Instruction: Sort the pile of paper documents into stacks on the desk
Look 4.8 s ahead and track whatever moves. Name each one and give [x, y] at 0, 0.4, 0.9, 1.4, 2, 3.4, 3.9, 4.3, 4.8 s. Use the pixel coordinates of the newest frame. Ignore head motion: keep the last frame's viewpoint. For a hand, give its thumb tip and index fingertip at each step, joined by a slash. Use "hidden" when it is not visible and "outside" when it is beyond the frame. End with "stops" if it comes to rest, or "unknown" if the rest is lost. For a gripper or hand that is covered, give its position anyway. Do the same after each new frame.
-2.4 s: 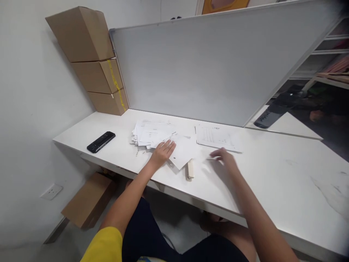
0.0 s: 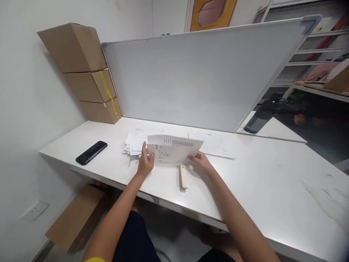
paper set with printed table: [174, 149] [176, 151] [173, 149] [175, 149] [215, 217] [218, 206] [214, 163] [213, 143] [207, 142]
left hand: [153, 154]/[144, 142] [154, 155]/[151, 145] [154, 154]/[152, 158] [155, 153]/[153, 156] [162, 158]/[162, 161] [185, 188]/[194, 181] [188, 191]/[189, 169] [188, 195]/[186, 168] [184, 186]/[183, 164]
right hand: [188, 155]/[186, 152] [187, 153]/[186, 151] [188, 152]/[187, 148] [191, 149]/[191, 148] [238, 220]/[234, 216] [236, 211]/[231, 205] unknown

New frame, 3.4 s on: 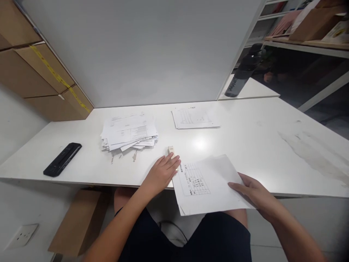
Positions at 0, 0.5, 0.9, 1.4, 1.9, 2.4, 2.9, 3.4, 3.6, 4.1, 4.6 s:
cream stapler: [171, 155] [174, 167] [174, 163] [173, 165] [173, 159] stops
paper set with printed table: [210, 185] [200, 140] [196, 118] [190, 118] [201, 119] stops
sheet with light text: [131, 132] [131, 132] [131, 132] [131, 132] [149, 140] [175, 128] [186, 131] [192, 126] hidden hidden hidden
sheet with two dark stripes: hidden hidden hidden hidden [125, 130] [135, 132] [155, 134] [170, 130] [178, 130] [182, 119] [181, 120]
left hand: [176, 172]/[183, 162] [178, 174]/[175, 152] [180, 177]/[173, 151] [174, 170]/[168, 148] [141, 150]/[147, 142] [149, 143]/[145, 134] [158, 146]/[160, 146] [180, 142]/[183, 141] [178, 137]/[182, 135] [163, 123]/[156, 115] [165, 125]/[161, 119]

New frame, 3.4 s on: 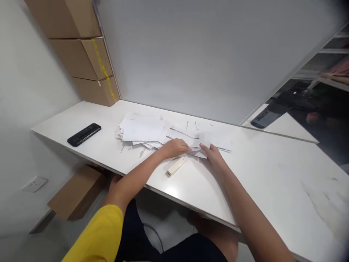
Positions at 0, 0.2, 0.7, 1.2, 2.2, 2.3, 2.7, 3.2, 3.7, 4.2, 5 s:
cream stapler: [176, 167] [176, 167] [176, 167] [176, 167] [176, 167] [173, 167] [176, 168] [175, 173] [180, 176] [175, 172] [175, 168]
sheet with two dark stripes: [183, 138] [190, 139] [199, 130] [199, 130] [194, 200] [182, 225] [182, 219] [199, 217] [208, 205] [217, 135] [207, 137]
left hand: [189, 152]/[192, 153] [188, 147]/[193, 147] [178, 130]/[174, 121] [180, 133]/[178, 125] [177, 141]/[182, 144] [187, 157]/[190, 157] [186, 165]/[189, 162] [182, 178]/[187, 162] [184, 181]/[187, 162] [181, 182]/[186, 164] [149, 148]/[150, 134]
right hand: [199, 144]/[199, 143] [201, 146]/[202, 143] [208, 141]/[211, 137] [206, 143]/[205, 142] [204, 205]/[199, 200] [199, 227]/[194, 218] [202, 220]/[201, 207] [220, 215]/[218, 202] [233, 211]/[226, 201] [232, 142]/[231, 139] [223, 138]/[226, 136]

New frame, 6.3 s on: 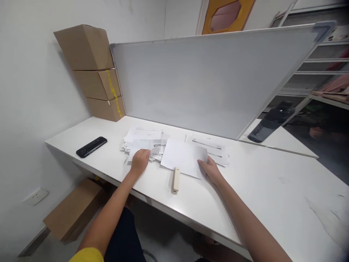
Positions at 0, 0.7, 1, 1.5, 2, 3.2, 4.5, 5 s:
cream stapler: [176, 180] [176, 180] [176, 180] [176, 180] [176, 180] hidden [182, 189] [181, 186]
blank white sheet: [184, 157] [190, 160] [192, 171] [193, 170] hidden hidden hidden hidden
sheet with portrait photo: [144, 148] [180, 140] [186, 152] [185, 155] [192, 151] [196, 205] [211, 208] [208, 172]
left hand: [150, 153]/[153, 155] [165, 153]/[169, 149] [182, 160]/[185, 163] [183, 163]/[187, 168] [171, 153]/[166, 141] [187, 174]/[191, 171] [187, 177]/[191, 178] [182, 172]/[187, 165]
right hand: [197, 160]/[197, 154] [200, 160]/[198, 154] [201, 159]/[199, 155] [194, 161]/[194, 157] [202, 155]/[202, 154] [203, 221]/[205, 217] [231, 220]/[230, 214] unknown

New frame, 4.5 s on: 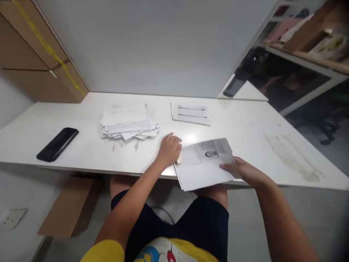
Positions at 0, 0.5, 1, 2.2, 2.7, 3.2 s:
cream stapler: [178, 157] [177, 156] [176, 155] [174, 152] stops
sheet with portrait photo: [204, 164] [196, 134] [190, 114] [206, 107] stops
plain off-white paper set: [127, 114] [127, 114] [127, 114] [162, 107] [171, 113] [180, 106]
left hand: [181, 146]/[184, 145] [176, 143]/[178, 135] [174, 142]/[176, 133] [144, 111]/[147, 117] [160, 108]/[157, 107] unknown

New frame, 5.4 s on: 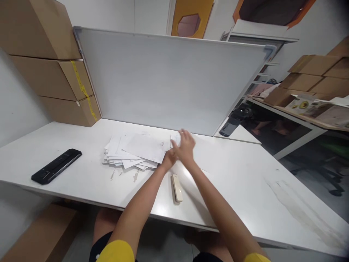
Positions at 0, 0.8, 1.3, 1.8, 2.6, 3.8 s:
plain off-white paper set: hidden [196, 149] [195, 149] [206, 174] [208, 219] [218, 220]
right hand: [176, 141]/[179, 132] [212, 150]/[211, 148] [209, 150]/[209, 145] [226, 193]/[221, 179] [234, 220]/[230, 213] [186, 221]/[181, 195]

